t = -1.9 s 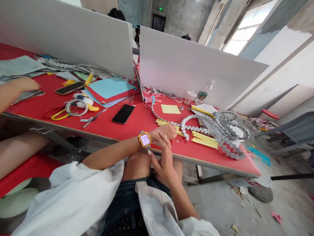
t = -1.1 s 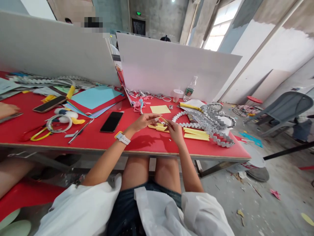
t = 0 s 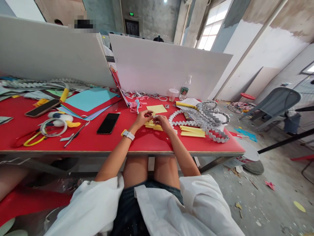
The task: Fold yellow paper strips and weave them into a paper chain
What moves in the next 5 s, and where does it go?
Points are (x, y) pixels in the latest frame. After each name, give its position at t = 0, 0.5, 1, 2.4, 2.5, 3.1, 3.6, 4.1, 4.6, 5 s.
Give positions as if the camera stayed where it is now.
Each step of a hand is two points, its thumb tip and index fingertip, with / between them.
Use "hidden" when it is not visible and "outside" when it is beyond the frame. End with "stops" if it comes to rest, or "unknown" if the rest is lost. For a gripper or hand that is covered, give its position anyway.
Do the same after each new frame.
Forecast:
black smartphone: (108, 123) (108, 123) (108, 123) (108, 113) (109, 116) (115, 118) (114, 118) (112, 118) (108, 120) (108, 120)
small folded yellow paper link: (152, 116) (156, 118) (153, 114) (145, 128) stops
left hand: (155, 116)/(154, 112) (157, 121)/(157, 112) (152, 113)/(151, 112) (118, 112)/(102, 100) (121, 113)/(103, 100) (124, 116)/(107, 103) (123, 117)/(105, 103) (123, 117)/(103, 103) (118, 116)/(107, 106) (98, 133)/(100, 126)
right hand: (156, 115)/(153, 119) (156, 114)/(155, 118) (156, 117)/(156, 114) (107, 129)/(112, 121) (107, 130)/(113, 121) (111, 130)/(118, 119) (111, 127)/(117, 121) (111, 133)/(117, 122) (123, 126)/(119, 120) (126, 124)/(121, 123)

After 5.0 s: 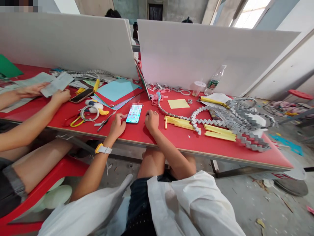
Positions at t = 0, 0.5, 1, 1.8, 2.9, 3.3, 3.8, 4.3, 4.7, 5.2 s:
small folded yellow paper link: (166, 123) (166, 123) (167, 114) (168, 102) (170, 106) (169, 108) (169, 112) (170, 111) stops
left hand: (124, 122)/(125, 117) (132, 123)/(133, 117) (150, 124)/(147, 114) (168, 105)/(168, 105) (168, 105)/(167, 104) (167, 105)/(166, 105) (170, 108)/(167, 108) stops
right hand: (149, 116)/(144, 115) (152, 114)/(148, 112) (165, 120)/(167, 117) (171, 107)/(170, 103) (175, 104)/(173, 104) (174, 107)/(171, 105) (173, 117)/(169, 113) (172, 113)/(172, 114) (171, 112)/(175, 110) (169, 114)/(173, 111)

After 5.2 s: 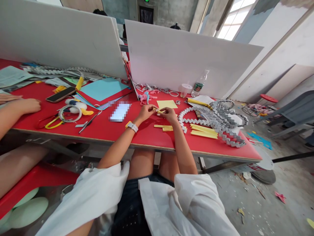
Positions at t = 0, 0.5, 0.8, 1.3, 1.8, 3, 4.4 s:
small folded yellow paper link: (160, 111) (158, 111) (159, 110) (156, 116) (153, 122) (169, 103) (169, 103)
left hand: (158, 110)/(158, 109) (159, 113)/(157, 110) (157, 109)/(156, 109) (162, 116)/(164, 111) (152, 115)/(154, 111) (112, 116)/(113, 115) (126, 109)/(127, 110)
right hand: (157, 114)/(161, 112) (158, 113)/(160, 114) (159, 109)/(158, 110) (159, 110)/(158, 112) (153, 116)/(153, 116) (169, 112)/(169, 102) (171, 115)/(166, 109)

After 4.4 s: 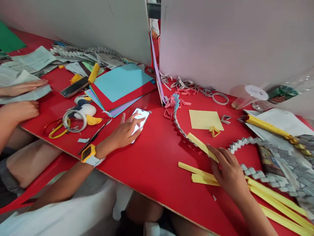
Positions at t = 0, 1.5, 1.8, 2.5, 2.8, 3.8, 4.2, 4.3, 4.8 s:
long yellow paper strip: (203, 147) (206, 165) (205, 168) (204, 164) (203, 166) (203, 163) stops
left hand: (140, 128)/(142, 128) (193, 175)/(197, 167) (191, 169)/(194, 165) (186, 168)/(193, 161) (128, 129)/(124, 128) (123, 150)/(128, 148) (121, 143)/(121, 145) (121, 144)/(122, 145) (121, 144)/(125, 142)
right hand: (214, 159)/(206, 144) (196, 170)/(192, 167) (196, 172)/(190, 166) (203, 166)/(196, 164) (201, 168)/(196, 167) (202, 162)/(195, 164) (202, 163)/(195, 166) (202, 163)/(195, 164) (202, 163)/(195, 163)

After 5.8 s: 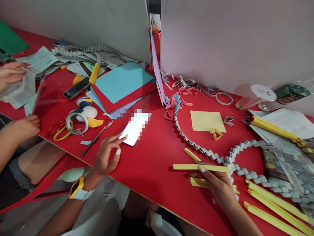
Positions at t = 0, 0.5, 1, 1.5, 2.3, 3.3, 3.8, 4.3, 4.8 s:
long yellow paper strip: (201, 168) (201, 197) (188, 188) (179, 194) (186, 173) (186, 176) (190, 175) (189, 176) (185, 173)
left hand: (119, 151)/(120, 150) (128, 155)/(131, 150) (176, 190)/(180, 191) (174, 210)/(182, 206) (181, 174)/(176, 174) (187, 184)/(180, 182) (156, 166)/(155, 160) (138, 160)/(136, 158) (177, 178)/(176, 178)
right hand: (200, 168)/(193, 166) (198, 197)/(192, 189) (185, 189)/(180, 189) (180, 187)/(174, 187) (189, 171)/(173, 171) (195, 167)/(177, 165) (194, 167)/(176, 166) (192, 166)/(175, 170) (188, 168)/(176, 166)

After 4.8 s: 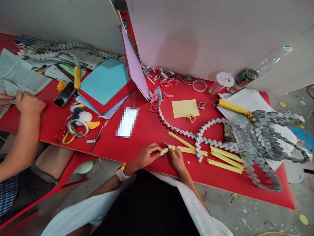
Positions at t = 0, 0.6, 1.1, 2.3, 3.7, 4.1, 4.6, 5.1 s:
long yellow paper strip: (167, 149) (166, 148) (169, 147) (197, 115) (207, 95) (208, 99) (210, 102) (209, 102)
left hand: (162, 153)/(162, 153) (160, 148)/(157, 147) (163, 147)/(162, 145) (193, 118)/(196, 113) (190, 114)/(188, 112) (192, 110)/(185, 107) (190, 111)/(186, 105) (192, 109)/(181, 103)
right hand: (169, 146)/(162, 146) (170, 146)/(170, 150) (174, 145)/(175, 150) (194, 115)/(199, 117) (193, 100)/(197, 95) (194, 101)/(199, 96) (192, 103)/(199, 100) (196, 102)/(204, 101)

